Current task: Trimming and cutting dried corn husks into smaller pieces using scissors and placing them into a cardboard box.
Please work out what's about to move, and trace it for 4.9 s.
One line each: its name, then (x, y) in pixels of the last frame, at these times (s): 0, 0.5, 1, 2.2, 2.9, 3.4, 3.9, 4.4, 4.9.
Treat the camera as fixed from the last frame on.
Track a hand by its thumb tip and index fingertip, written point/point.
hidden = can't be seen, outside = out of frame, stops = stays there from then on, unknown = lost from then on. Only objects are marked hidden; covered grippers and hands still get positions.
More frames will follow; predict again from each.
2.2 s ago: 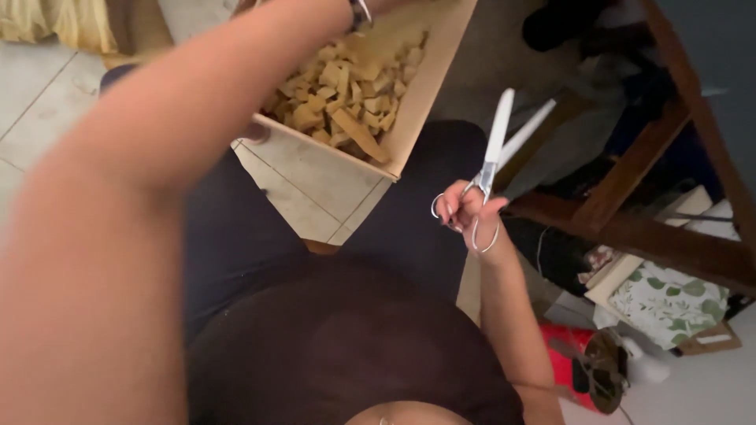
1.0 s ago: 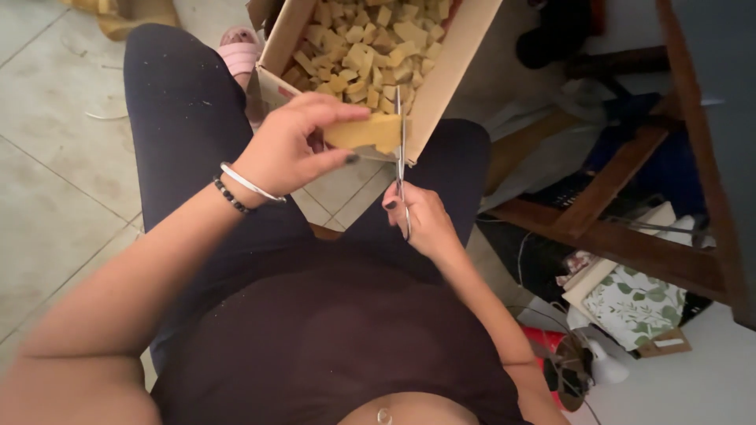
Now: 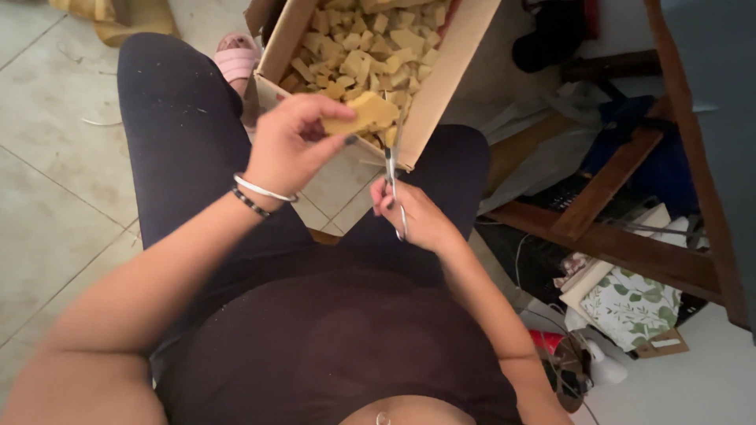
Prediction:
silver metal scissors: (391, 169) (393, 157) (395, 152) (387, 160) (389, 161) (441, 154) (456, 163) (421, 181) (415, 189)
large wrinkled yellow sheet: (392, 5) (392, 5) (392, 5) (392, 5) (392, 5) outside outside (345, 113) (352, 147)
narrow yellow strip: (360, 114) (349, 102) (366, 107) (362, 113) (372, 105) hidden hidden hidden hidden
left hand: (345, 135)/(350, 112) (343, 121)/(340, 95) (360, 128)/(361, 105) (344, 118)/(352, 98) (363, 114)/(366, 106) outside (416, 45)/outside (309, 161)/(304, 82) (379, 152)/(367, 105)
right hand: (379, 196)/(373, 202) (380, 176)/(383, 200) (378, 169)/(386, 205) (373, 187)/(384, 211) (380, 191)/(387, 203) (456, 182)/(413, 203) (429, 200)/(435, 189) (394, 227)/(432, 221) (390, 225)/(435, 230)

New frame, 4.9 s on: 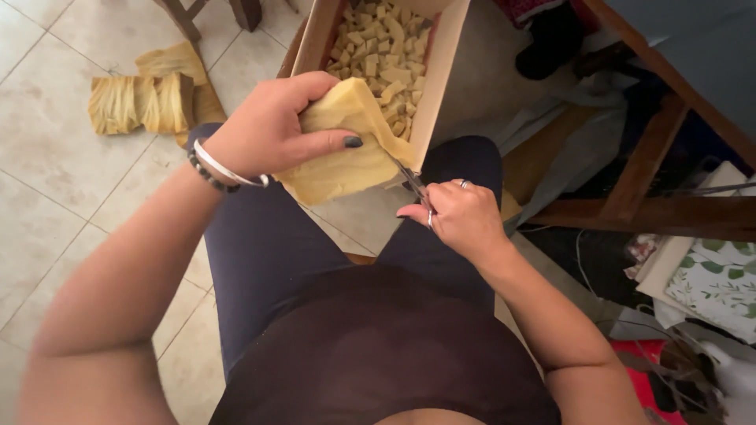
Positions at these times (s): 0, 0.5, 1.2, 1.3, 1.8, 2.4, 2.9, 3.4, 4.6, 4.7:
silver metal scissors: (412, 181) (416, 197) (422, 198) (424, 205) (419, 192) (403, 166) (467, 128) (460, 156) (400, 171) (398, 170)
large wrinkled yellow sheet: (337, 144) (349, 185) (353, 183) (357, 192) (351, 187) (339, 174) (400, 15) (368, 27) stops
narrow yellow strip: hidden hidden hidden hidden hidden (402, 123) (376, 78) (374, 110) (353, 139) (346, 137)
left hand: (354, 139)/(339, 110) (367, 171)/(362, 154) (373, 157)/(369, 155) (377, 164)/(374, 160) (376, 152)/(366, 152) (370, 143)/(362, 143) (373, 57)/(353, 58) (353, 107)/(375, 102) (351, 141)/(342, 121) (342, 137)/(331, 117)
right hand: (398, 216)/(438, 212) (397, 232)/(427, 207) (402, 226)/(428, 208) (394, 229)/(422, 201) (401, 216)/(427, 208) (397, 195)/(417, 208) (487, 139)/(458, 175) (464, 175)/(444, 203) (390, 190)/(407, 214) (391, 193)/(407, 215)

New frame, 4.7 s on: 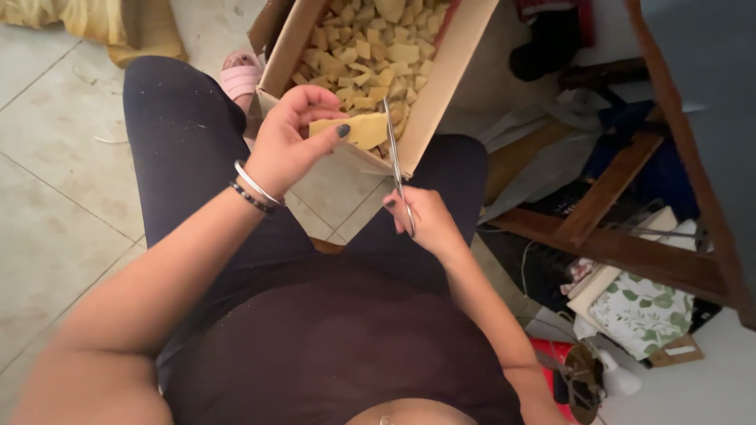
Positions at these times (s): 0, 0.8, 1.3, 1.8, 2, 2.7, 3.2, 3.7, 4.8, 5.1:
silver metal scissors: (396, 171) (392, 180) (391, 181) (389, 181) (386, 170) (389, 172) (390, 178) (495, 205) (418, 204) (424, 187)
large wrinkled yellow sheet: (391, 7) (391, 7) (391, 7) (391, 7) (391, 7) (391, 7) (391, 7) (391, 7) (353, 120) (369, 104)
narrow yellow strip: (352, 130) (359, 115) (361, 115) (358, 118) (358, 124) (367, 108) (368, 121) hidden hidden hidden
left hand: (346, 128)/(336, 99) (349, 115)/(338, 105) (355, 121)/(349, 100) (364, 121)/(356, 98) (368, 128)/(359, 108) (363, 112)/(355, 95) (365, 126)/(358, 116) (376, 24)/(341, 6) (388, 190)/(344, 105) (405, 170)/(366, 106)
right hand: (383, 196)/(395, 222) (381, 203)/(390, 218) (374, 205)/(379, 211) (374, 201)/(378, 209) (373, 192)/(385, 215) (379, 209)/(378, 202) (377, 197)/(387, 221) (487, 217)/(458, 228) (391, 251)/(420, 236) (399, 237)/(420, 232)

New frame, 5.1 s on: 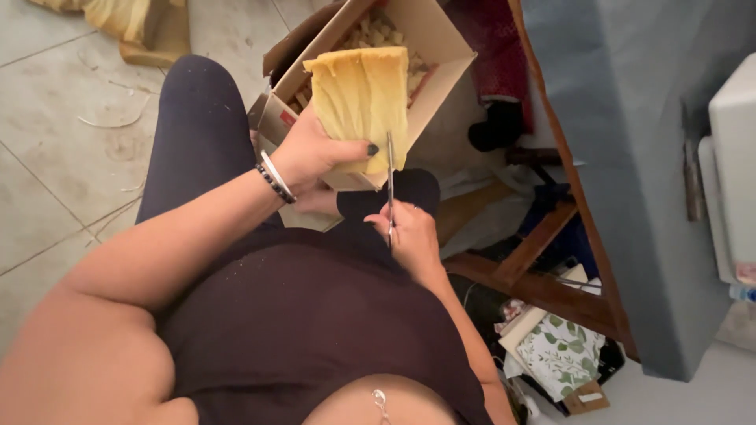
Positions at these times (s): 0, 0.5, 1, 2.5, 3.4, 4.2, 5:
silver metal scissors: (391, 183) (393, 182) (392, 181) (389, 187) (396, 195) (411, 184) (392, 175)
large wrinkled yellow sheet: (360, 109) (377, 118) (368, 122) (366, 173) (367, 174) (382, 171) (365, 178)
left hand: (382, 153)/(360, 105) (393, 163)/(380, 124) (380, 113)/(364, 23) (371, 144)/(380, 135) (373, 160)/(375, 148) (403, 137)/(396, 138) (375, 150)/(371, 148)
right hand: (366, 218)/(383, 221) (367, 203)/(383, 203) (370, 205)/(391, 209) (374, 214)/(386, 215) (377, 217)/(378, 201) (387, 214)/(405, 216) (381, 198)/(391, 210)

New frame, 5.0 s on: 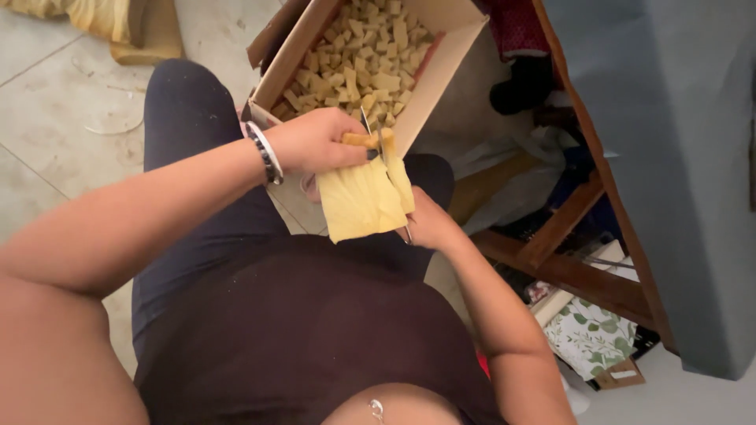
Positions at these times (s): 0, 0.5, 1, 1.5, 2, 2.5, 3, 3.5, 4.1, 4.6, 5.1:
silver metal scissors: (391, 183) (385, 177) (373, 173) (426, 188) (459, 206) (431, 208) (383, 179) (377, 187) (368, 188) stops
large wrinkled yellow sheet: (361, 189) (352, 182) (337, 170) (382, 48) stops
narrow yellow strip: hidden hidden (397, 159) (409, 131) (418, 104) (424, 124) (356, 167) (335, 152) (328, 148) (331, 137) (333, 141)
left hand: (365, 163)/(363, 159) (361, 149)/(355, 152) (352, 143)/(345, 141) (386, 6)/(372, 22) (414, 124)/(413, 121) (390, 144)/(410, 119) (335, 198)/(353, 167) (300, 160)/(334, 128) (300, 151)/(333, 126) (311, 152)/(333, 120) (315, 158)/(340, 120)
right hand: (380, 210)/(393, 221) (367, 205)/(379, 204) (367, 189)/(381, 218) (421, 201)/(422, 222) (454, 222)/(434, 242) (410, 227)/(407, 234) (365, 198)/(365, 210) (361, 219)/(373, 213) (359, 213)/(368, 219) (367, 215)/(367, 222) (359, 208)/(360, 216)

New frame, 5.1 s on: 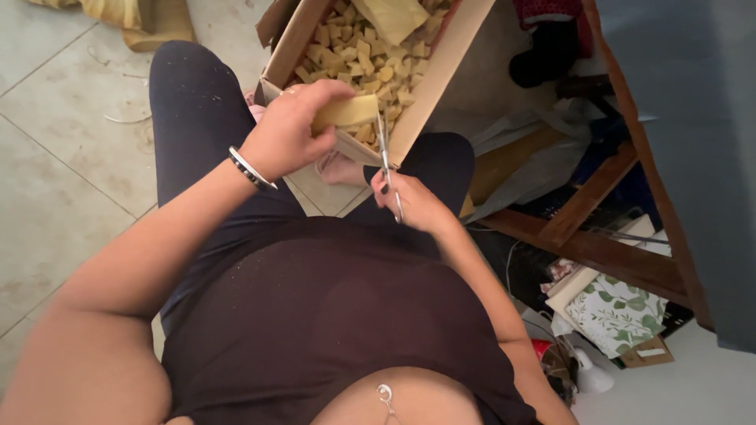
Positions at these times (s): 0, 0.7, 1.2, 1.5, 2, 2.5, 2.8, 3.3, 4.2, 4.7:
silver metal scissors: (385, 164) (379, 161) (384, 157) (380, 163) (381, 152) (376, 155) (376, 152) (373, 151) (372, 161) (371, 163)
left hand: (328, 133)/(351, 92) (342, 142)/(367, 99) (345, 139)/(359, 96) (355, 138)/(356, 96) (352, 133)/(349, 105) (335, 129)/(353, 110) (334, 110)/(332, 91) (340, 112)/(336, 78) (350, 122)/(342, 103) (348, 126)/(344, 89)
right hand: (374, 184)/(375, 193) (365, 188)/(371, 195) (372, 179)/(383, 204) (370, 190)/(369, 191) (366, 170)/(374, 200) (366, 190)/(370, 190) (369, 184)/(380, 203) (361, 183)/(382, 202) (366, 188)/(367, 196) (359, 193)/(367, 198)

